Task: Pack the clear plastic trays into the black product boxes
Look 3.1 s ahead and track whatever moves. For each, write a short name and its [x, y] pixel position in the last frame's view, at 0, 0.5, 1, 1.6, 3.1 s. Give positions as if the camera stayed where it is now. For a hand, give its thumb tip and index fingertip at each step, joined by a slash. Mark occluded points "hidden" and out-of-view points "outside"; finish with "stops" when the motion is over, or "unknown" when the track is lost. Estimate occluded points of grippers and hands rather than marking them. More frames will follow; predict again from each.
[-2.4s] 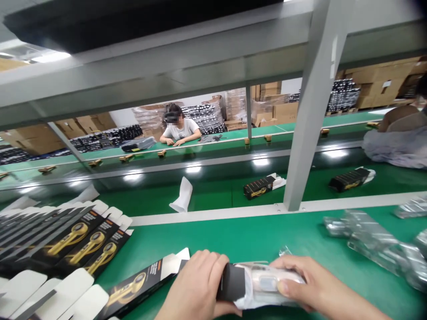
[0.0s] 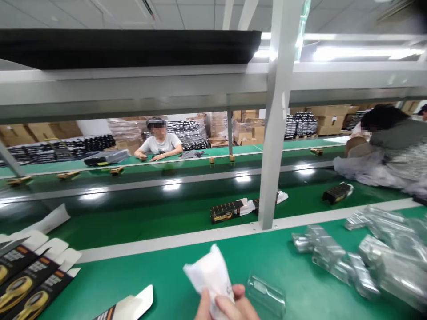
black product box: [115, 313] [115, 313] [115, 313] [115, 313] outside
white-wrapped product: hidden [174, 295] outside [209, 318] [250, 298]
clear plastic tray: [266, 295] [255, 288] [221, 302] [224, 319] [259, 299]

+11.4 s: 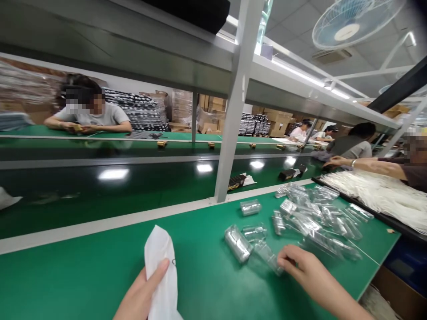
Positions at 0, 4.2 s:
white-wrapped product: [162, 274] [180, 258]
clear plastic tray: [269, 257] [195, 260]
left hand: [174, 259]/[169, 258] outside/[116, 294]
right hand: [280, 259]/[283, 271] [193, 258]/[188, 265]

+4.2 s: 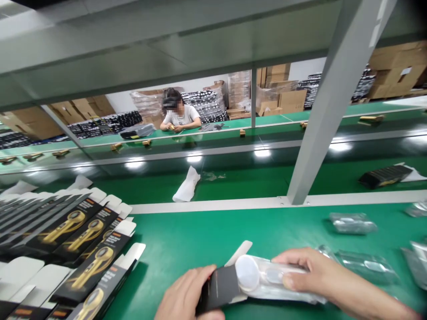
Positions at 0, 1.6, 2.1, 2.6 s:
black product box: [217, 288] [238, 176] [256, 175] [256, 175]
white-wrapped product: [270, 280] [257, 179] [280, 176] [280, 176]
white-wrapped product: [187, 185] [210, 187] [228, 237] [212, 244]
left hand: outside/[214, 273] [213, 185]/[212, 187] [225, 231]/[244, 235] [214, 228]/[216, 238]
right hand: [283, 282]/[274, 279] [260, 169]/[264, 168] [232, 267]/[226, 232] outside/[379, 313]

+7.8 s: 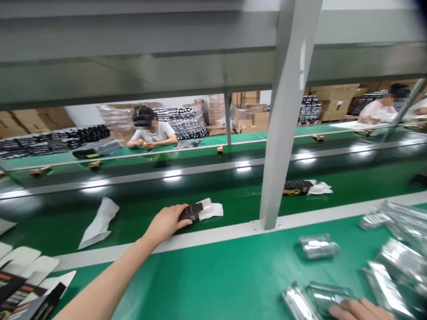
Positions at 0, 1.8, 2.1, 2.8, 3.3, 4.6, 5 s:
black product box: [187, 214] [212, 214] stops
white-wrapped product: [211, 211] [241, 207] stops
white-wrapped product: [99, 223] [99, 223] [129, 218] outside outside hidden outside
clear plastic tray: [330, 298] hidden hidden [257, 283] [217, 303] hidden [252, 302]
left hand: [191, 220]/[188, 208] [118, 207]/[115, 208] [156, 208]/[152, 207] [181, 294]/[181, 270] [191, 316]/[195, 288] outside outside

